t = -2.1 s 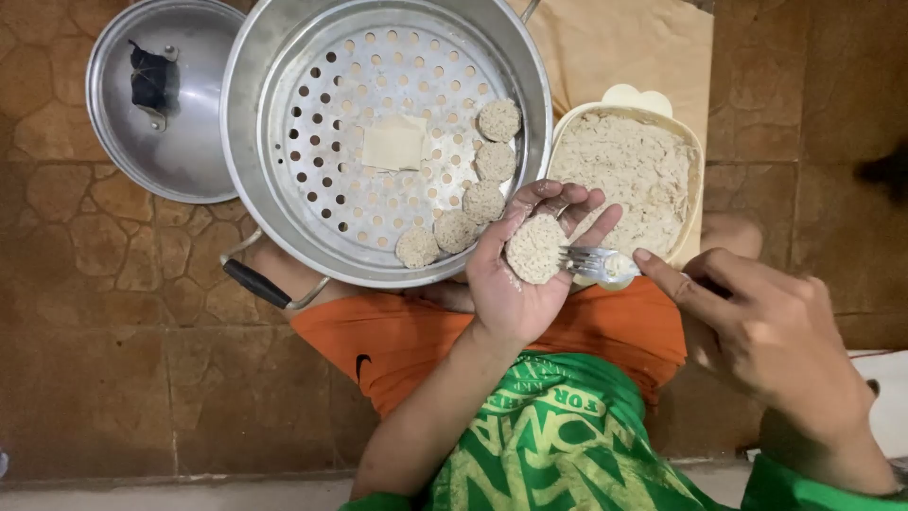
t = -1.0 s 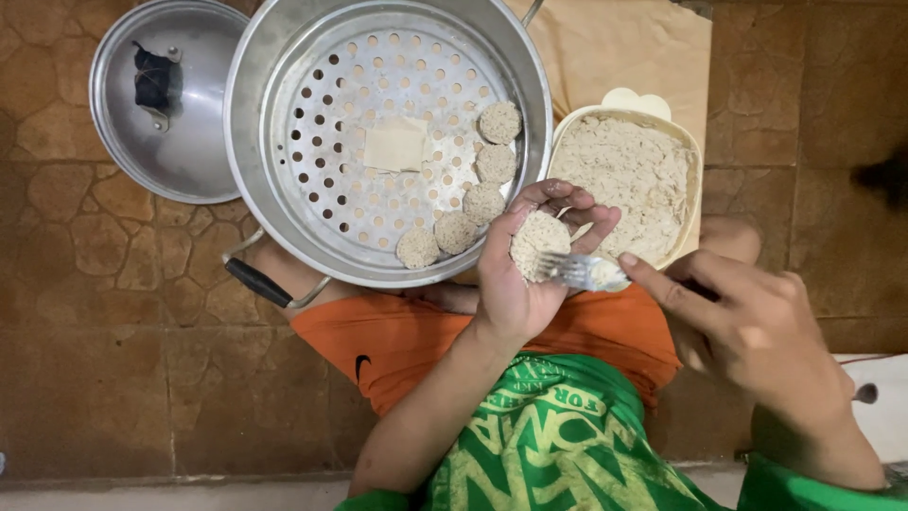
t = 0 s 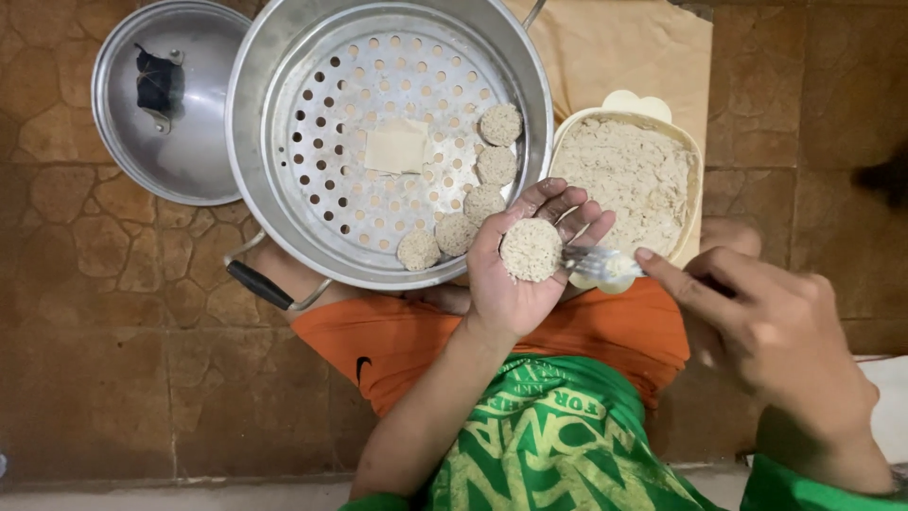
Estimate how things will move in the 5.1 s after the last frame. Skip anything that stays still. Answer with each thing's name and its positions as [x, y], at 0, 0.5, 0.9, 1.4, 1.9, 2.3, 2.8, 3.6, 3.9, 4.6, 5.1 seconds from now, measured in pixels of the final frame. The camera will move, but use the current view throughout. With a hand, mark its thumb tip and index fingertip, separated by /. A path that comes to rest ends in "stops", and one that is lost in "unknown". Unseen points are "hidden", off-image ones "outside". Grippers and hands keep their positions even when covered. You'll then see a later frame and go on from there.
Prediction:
metal fork: [624, 265] [624, 270] [639, 272] [638, 256] [685, 227] [666, 225] [678, 234] stops
round beige dumpling: [531, 248] [537, 251] [547, 257] [544, 255] [530, 243] [519, 243] [518, 243] [489, 207] [410, 221] [360, 239] [362, 249]
left hand: [522, 209]/[560, 189] [529, 207]/[573, 195] [535, 215]/[595, 198] [537, 212]/[598, 194] [519, 207]/[559, 179] [486, 192]/[545, 168] [466, 189]/[545, 153] [472, 272]/[523, 251] [479, 298]/[502, 305] [446, 289]/[508, 282] [422, 276]/[487, 243]
right hand: [704, 301]/[646, 257] [694, 299]/[646, 262] [721, 310]/[665, 269] [711, 274]/[655, 248] [752, 245]/[713, 229] [692, 248]/[695, 223] [636, 259]/[675, 198] [481, 235]/[453, 183] [416, 240]/[382, 216] [366, 223]/[326, 228] [362, 224]/[326, 244]

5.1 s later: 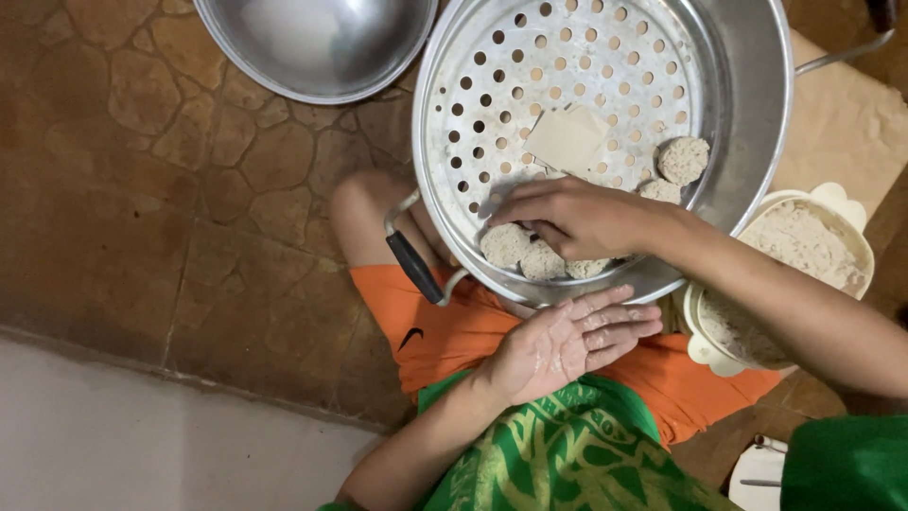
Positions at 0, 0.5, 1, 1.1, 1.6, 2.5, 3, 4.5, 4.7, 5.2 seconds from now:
metal fork: [856, 367] [856, 367] [856, 367] [856, 367] [856, 367] [856, 367] [856, 367] [856, 367] [856, 367] [887, 367]
round beige dumpling: [505, 244] [507, 245] [532, 248] stops
square dumpling wrapper: [566, 139] [566, 139] [566, 139] [566, 139] [566, 139] [566, 139] [584, 147] [682, 185] [740, 250] [770, 266]
left hand: [565, 301]/[634, 286] [567, 295]/[629, 276] [594, 289]/[651, 273] [626, 297]/[676, 290] [722, 292]/[756, 293] [635, 211]/[680, 199] [603, 203]/[658, 195] [605, 189]/[676, 183] [688, 207]/[780, 186] [799, 254]/[813, 216]
right hand: [528, 224]/[476, 228] [534, 224]/[478, 230] [659, 261]/[633, 245] [733, 292]/[703, 264] [869, 386]/[889, 349] [732, 241]/[727, 205] [592, 188]/[554, 147] [707, 197]/[713, 198] [735, 283]/[736, 282] [885, 362]/[886, 338]

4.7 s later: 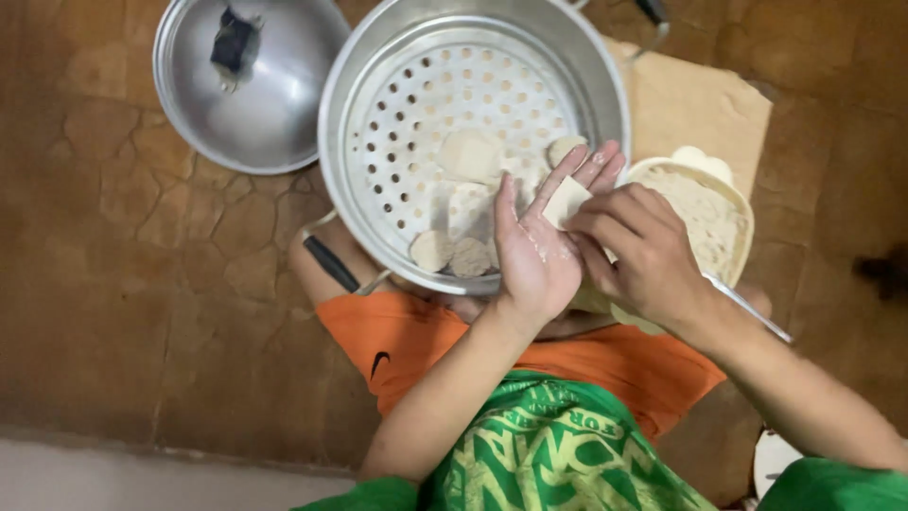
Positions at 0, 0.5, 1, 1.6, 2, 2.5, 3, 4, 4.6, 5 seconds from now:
metal fork: [726, 291] [718, 275] [704, 269] [721, 272] [717, 269] [708, 261] [692, 259] [694, 267] stops
square dumpling wrapper: [566, 203] [612, 215] [596, 211] [590, 211] [590, 211] [593, 209] [594, 212] [598, 213] [590, 211] [606, 212]
left hand: [507, 176]/[585, 145] [612, 195]/[629, 165] [586, 182]/[616, 165] [571, 178]/[615, 171] [571, 177]/[615, 171] [574, 177]/[616, 170] [575, 178]/[617, 171] [578, 174]/[625, 170] [570, 175]/[616, 169] [601, 197]/[618, 186]
right hand: [571, 232]/[567, 230] [714, 271]/[710, 250] [748, 282]/[766, 284] [760, 253]/[795, 292] [747, 259]/[783, 285] [750, 244]/[775, 276] [730, 244]/[764, 269] [728, 256]/[758, 284] [724, 259]/[746, 282] [729, 259]/[755, 285]

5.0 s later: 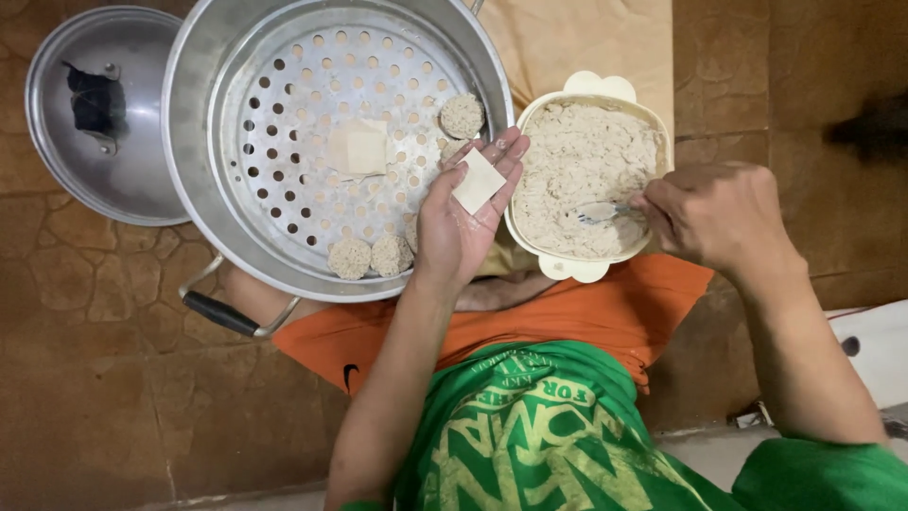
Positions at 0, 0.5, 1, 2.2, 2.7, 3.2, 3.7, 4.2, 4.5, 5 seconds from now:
metal fork: [623, 210] [612, 212] [625, 202] [597, 226] [612, 226] [621, 214] [617, 225] [624, 222] [620, 222] [628, 220]
square dumpling wrapper: [477, 180] [477, 182] [478, 181] [555, 242] [564, 245] [552, 231] [551, 223] [553, 231] stops
left hand: [470, 165]/[484, 150] [468, 162]/[488, 147] [466, 158]/[484, 147] [559, 213]/[600, 212] [568, 223]/[573, 222] [551, 209]/[583, 200] [540, 207]/[576, 196] [544, 212]/[583, 200] [539, 209]/[571, 200] [543, 211]/[573, 202]
right hand: [640, 190]/[674, 209] [631, 200]/[656, 214] [649, 193]/[652, 195] [657, 206]/[609, 200] [668, 200]/[626, 203] [693, 192]/[640, 189] [693, 210]/[638, 201] [704, 211]/[646, 198] [706, 212]/[646, 198] [717, 205]/[648, 191]

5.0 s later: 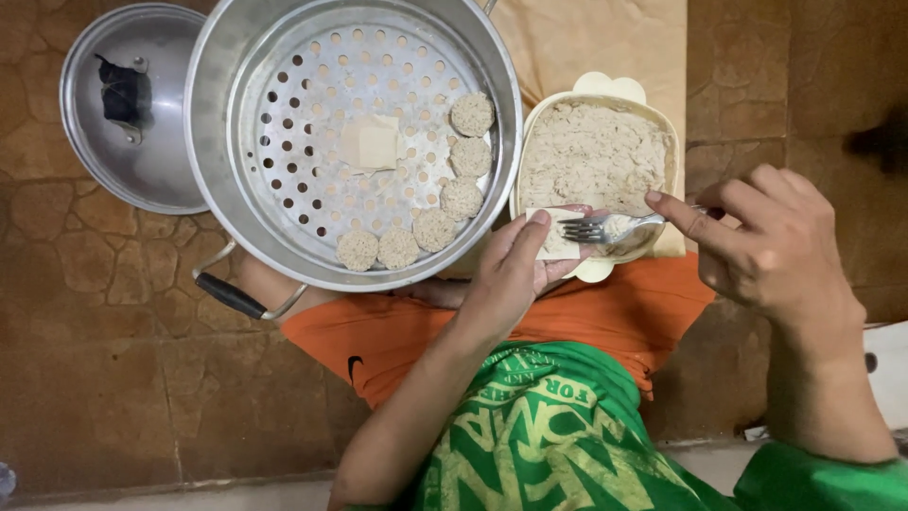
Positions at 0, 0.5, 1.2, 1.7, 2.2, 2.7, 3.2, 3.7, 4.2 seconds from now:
metal fork: [634, 224] [631, 219] [697, 172] [678, 148] [662, 143] [664, 163] [666, 176] [656, 188] [667, 198]
square dumpling wrapper: [556, 233] [556, 234] [515, 196] [507, 178] stops
left hand: [548, 213]/[579, 205] [547, 213]/[581, 207] [501, 178]/[539, 164] [491, 159]/[524, 140] [489, 159]/[523, 141] [486, 159]/[522, 142] stops
right hand: [724, 213]/[654, 196] [712, 203]/[650, 191] [739, 170]/[760, 203] [704, 141]/[732, 172] [679, 128]/[727, 148] [715, 144]/[730, 180] [728, 160]/[734, 205] [667, 185]/[723, 214] [701, 180]/[733, 215]

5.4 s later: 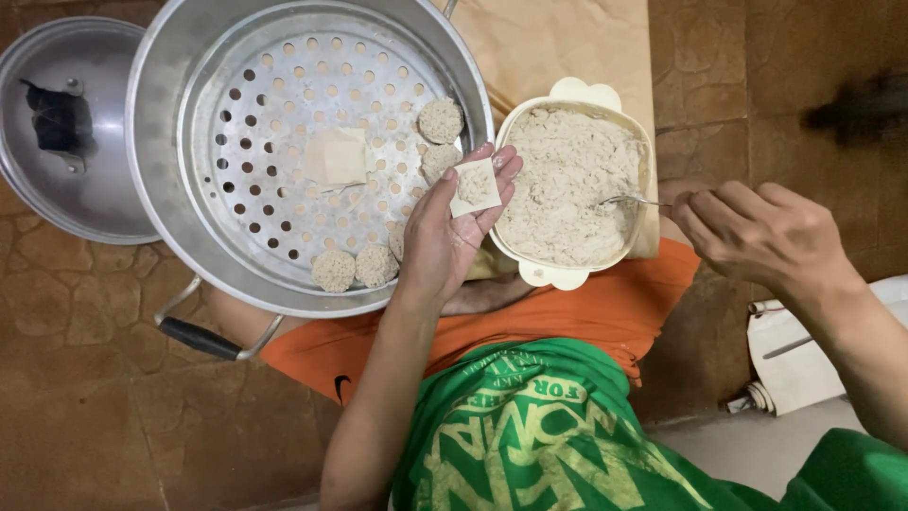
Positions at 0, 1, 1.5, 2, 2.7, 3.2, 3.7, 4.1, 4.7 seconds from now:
metal fork: [644, 202] [637, 198] [639, 214] [665, 175] [638, 207] [651, 183] [641, 195] [661, 192] [647, 190]
right hand: [694, 186]/[721, 234] [696, 186]/[699, 228] [680, 216]/[701, 241] [730, 169]/[726, 210] [700, 202]/[705, 235] [694, 170]/[701, 202] [696, 179]/[704, 219] [690, 180]/[723, 204] [659, 186]/[690, 203]

